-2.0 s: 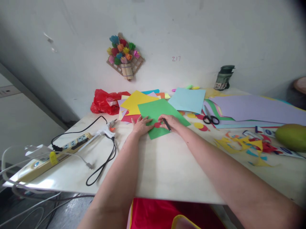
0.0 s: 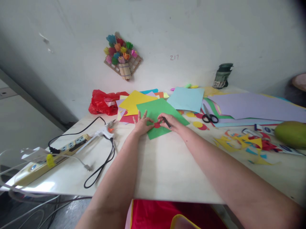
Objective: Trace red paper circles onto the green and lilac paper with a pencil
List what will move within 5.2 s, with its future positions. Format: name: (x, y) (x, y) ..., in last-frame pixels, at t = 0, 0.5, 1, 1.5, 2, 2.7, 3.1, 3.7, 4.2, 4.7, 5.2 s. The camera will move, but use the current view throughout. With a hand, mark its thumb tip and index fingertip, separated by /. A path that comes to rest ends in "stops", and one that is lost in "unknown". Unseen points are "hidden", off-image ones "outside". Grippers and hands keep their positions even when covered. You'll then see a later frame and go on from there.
black pencil: (167, 123) (167, 123) (167, 123) (171, 115) (171, 115) (167, 118) (172, 115) (167, 111) (167, 112) (165, 112) (161, 114)
left hand: (155, 126)/(153, 123) (155, 125)/(153, 123) (156, 123)/(150, 118) (157, 124)/(150, 117) unknown
right hand: (161, 125)/(158, 120) (161, 125)/(158, 120) (161, 126)/(157, 120) (164, 112)/(160, 111) (160, 115)/(159, 118) (159, 118)/(157, 118) (161, 114)/(160, 114) (157, 115)/(159, 120) (157, 116)/(159, 120) (154, 119)/(156, 121) (152, 122)/(155, 123)

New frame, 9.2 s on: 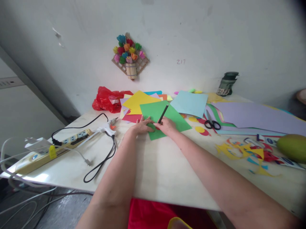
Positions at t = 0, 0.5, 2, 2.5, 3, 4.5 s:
right hand: (154, 124)/(158, 124) (155, 124)/(158, 124) (157, 125)/(159, 125) (158, 125)/(159, 125) (158, 125)/(159, 125) (160, 124)/(160, 125)

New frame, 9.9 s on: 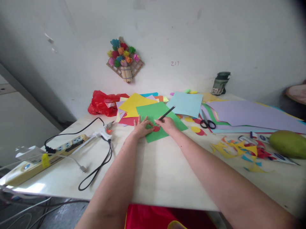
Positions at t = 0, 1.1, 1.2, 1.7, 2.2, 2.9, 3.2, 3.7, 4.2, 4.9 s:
left hand: (155, 130)/(152, 127) (153, 130)/(145, 120) stops

